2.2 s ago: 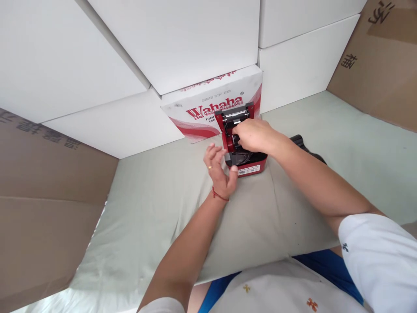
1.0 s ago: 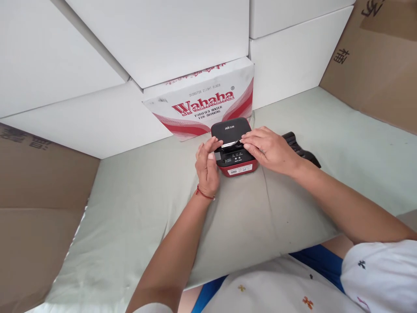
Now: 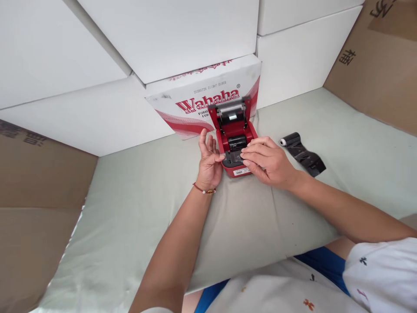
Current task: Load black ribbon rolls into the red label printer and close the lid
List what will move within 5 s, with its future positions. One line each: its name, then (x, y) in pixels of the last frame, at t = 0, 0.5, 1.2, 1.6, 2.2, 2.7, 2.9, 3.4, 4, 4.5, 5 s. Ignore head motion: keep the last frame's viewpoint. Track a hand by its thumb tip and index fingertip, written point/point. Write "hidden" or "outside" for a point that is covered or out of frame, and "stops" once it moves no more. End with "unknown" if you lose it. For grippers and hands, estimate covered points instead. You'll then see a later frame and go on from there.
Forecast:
black ribbon roll: (237, 142) (236, 141) (284, 159) (281, 173) stops
black ribbon roll: (291, 140) (291, 140) (291, 140) (291, 139) (286, 137) (299, 122) (273, 109) (237, 132) (235, 135) (233, 140) (233, 140)
left hand: (222, 152)/(205, 129) (225, 153)/(217, 133) (223, 152)/(216, 133) (223, 153)/(216, 133) (223, 152)/(217, 133) (224, 153)/(217, 133) (225, 153)/(218, 133) (225, 153)/(217, 134) (223, 154)/(217, 138) (242, 170)/(249, 161) (242, 170)/(239, 154)
right hand: (243, 161)/(237, 163) (240, 142)/(237, 139) (285, 156)/(286, 157) (294, 139)/(281, 131) (285, 142)/(280, 135) (292, 129)/(292, 120) (275, 119)/(270, 112) (240, 135)/(231, 131) (237, 137)/(229, 132) (242, 95)/(239, 91) (246, 132)/(242, 143)

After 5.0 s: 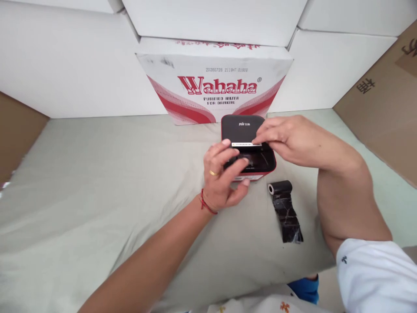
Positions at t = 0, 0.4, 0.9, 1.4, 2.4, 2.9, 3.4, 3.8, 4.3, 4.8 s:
black ribbon roll: (280, 189) (280, 189) (280, 189) (280, 189) (280, 189) (278, 187) (293, 154) (246, 137) (242, 144) (242, 144)
black ribbon roll: (243, 143) (243, 143) (243, 143) (243, 143) (275, 166) (296, 180) stops
left hand: (244, 180)/(247, 162) (219, 153)/(230, 139) (227, 155)/(208, 120) (229, 159)/(216, 124) (229, 156)/(224, 129) (229, 155)/(224, 129) (229, 155)/(224, 128) (231, 159)/(226, 139) (249, 178)/(256, 171) (246, 174)/(258, 174)
right hand: (261, 138)/(252, 149) (272, 141)/(251, 152) (269, 161)/(250, 171) (258, 156)/(249, 167) unknown

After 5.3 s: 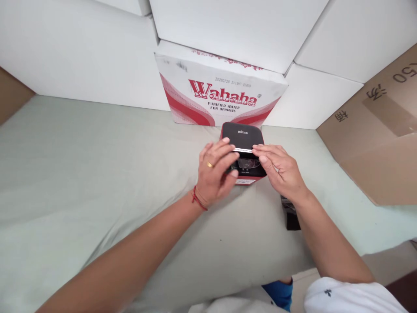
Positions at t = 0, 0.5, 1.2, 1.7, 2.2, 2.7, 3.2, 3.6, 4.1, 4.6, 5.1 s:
black ribbon roll: (239, 148) (239, 148) (239, 148) (239, 146) (275, 167) (257, 195) stops
black ribbon roll: (287, 201) (287, 201) (287, 201) (287, 201) (287, 201) (287, 182) (265, 147) (239, 144) (239, 143) (237, 147) (237, 147)
left hand: (233, 170)/(240, 157) (223, 155)/(221, 134) (226, 158)/(221, 130) (227, 157)/(224, 134) (225, 157)/(223, 134) (225, 157)/(223, 135) (225, 156)/(222, 135) (225, 156)/(221, 135) (237, 177)/(247, 172) (239, 176)/(245, 169) (237, 177)/(245, 161)
right hand: (260, 158)/(248, 154) (259, 164)/(249, 157) (255, 145)/(248, 149) (245, 151)/(242, 149) (275, 169)/(271, 165) (292, 186)/(285, 181) (271, 154)/(262, 147) (248, 146)/(238, 140) (243, 145)/(236, 139) (247, 113)/(244, 101) (250, 163)/(241, 153)

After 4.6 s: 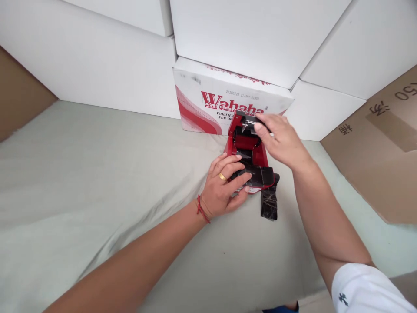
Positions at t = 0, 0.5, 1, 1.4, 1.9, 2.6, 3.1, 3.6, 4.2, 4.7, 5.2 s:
red label printer with black lid: (248, 161) (248, 161) (248, 164) (247, 164) (245, 165) (247, 164) (247, 169) (246, 168) (246, 169) (242, 167) (244, 163)
black ribbon roll: (272, 183) (272, 183) (272, 183) (272, 183) (272, 183) (272, 183) (272, 183) (272, 183) (258, 205) (254, 160) (247, 156)
black ribbon roll: (244, 155) (244, 155) (244, 155) (244, 155) (244, 155) (246, 157) (254, 160) (294, 196) (276, 200) stops
left hand: (245, 185)/(252, 178) (243, 186)/(252, 170) (233, 168)/(243, 158) (232, 166)/(224, 134) (232, 167)/(226, 136) (233, 167)/(231, 144) (234, 167)/(236, 150) (236, 167)/(234, 153) (236, 165)/(235, 153) (237, 179)/(237, 159) (263, 198)/(271, 201)
right hand: (255, 124)/(252, 113) (256, 172)/(247, 162) (259, 171)/(247, 165) (261, 195)/(247, 186) (261, 178)/(253, 184) (249, 159)/(249, 154) (263, 162)/(265, 160) (303, 192)/(308, 191) (276, 190)/(275, 184) (265, 163)/(261, 151) (253, 156)/(249, 151)

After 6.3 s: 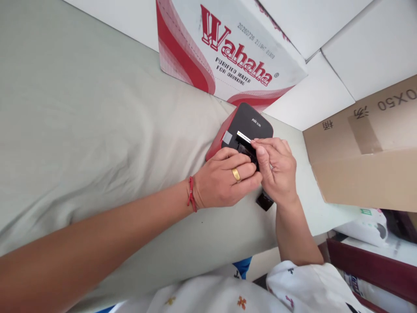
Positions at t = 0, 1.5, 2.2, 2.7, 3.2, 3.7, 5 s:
black ribbon roll: hidden (245, 135) (276, 154) (256, 181) stops
black ribbon roll: (265, 199) (265, 199) (265, 199) (278, 183) (273, 136) (249, 126) hidden
left hand: (251, 178)/(262, 182) (228, 138)/(232, 119) (229, 136)/(230, 118) (229, 134)/(229, 119) (229, 137)/(229, 120) (236, 136)/(232, 118) (235, 151)/(248, 131)
right hand: (261, 147)/(246, 146) (250, 140)/(244, 136) (278, 156)/(279, 152) (277, 184)/(276, 178) (272, 143)/(266, 128) (252, 133)/(247, 124) (266, 148)/(251, 145)

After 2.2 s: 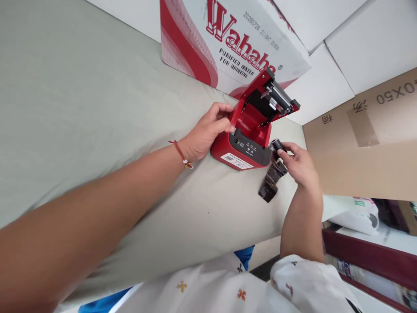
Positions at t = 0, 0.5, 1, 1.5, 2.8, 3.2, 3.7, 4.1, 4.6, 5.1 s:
black ribbon roll: (278, 147) (260, 173) stops
black ribbon roll: (278, 167) (278, 173) (277, 126) (252, 119) hidden hidden hidden hidden hidden (240, 136)
left hand: (232, 130)/(233, 112) (232, 128)/(232, 113) (233, 130)/(232, 114) (240, 129)/(235, 112) (240, 144)/(252, 125) (239, 127)/(247, 123) (233, 130)/(243, 111) (227, 141)/(234, 104) (232, 136)/(235, 93) (233, 143)/(233, 94)
right hand: (279, 150)/(279, 146) (277, 177)/(277, 171) (274, 137)/(268, 122) (254, 128)/(248, 118) (269, 141)/(254, 138) (267, 141)/(252, 139) (271, 144)/(264, 124) (265, 167)/(255, 150) (258, 172)/(251, 156) (254, 168)/(246, 164)

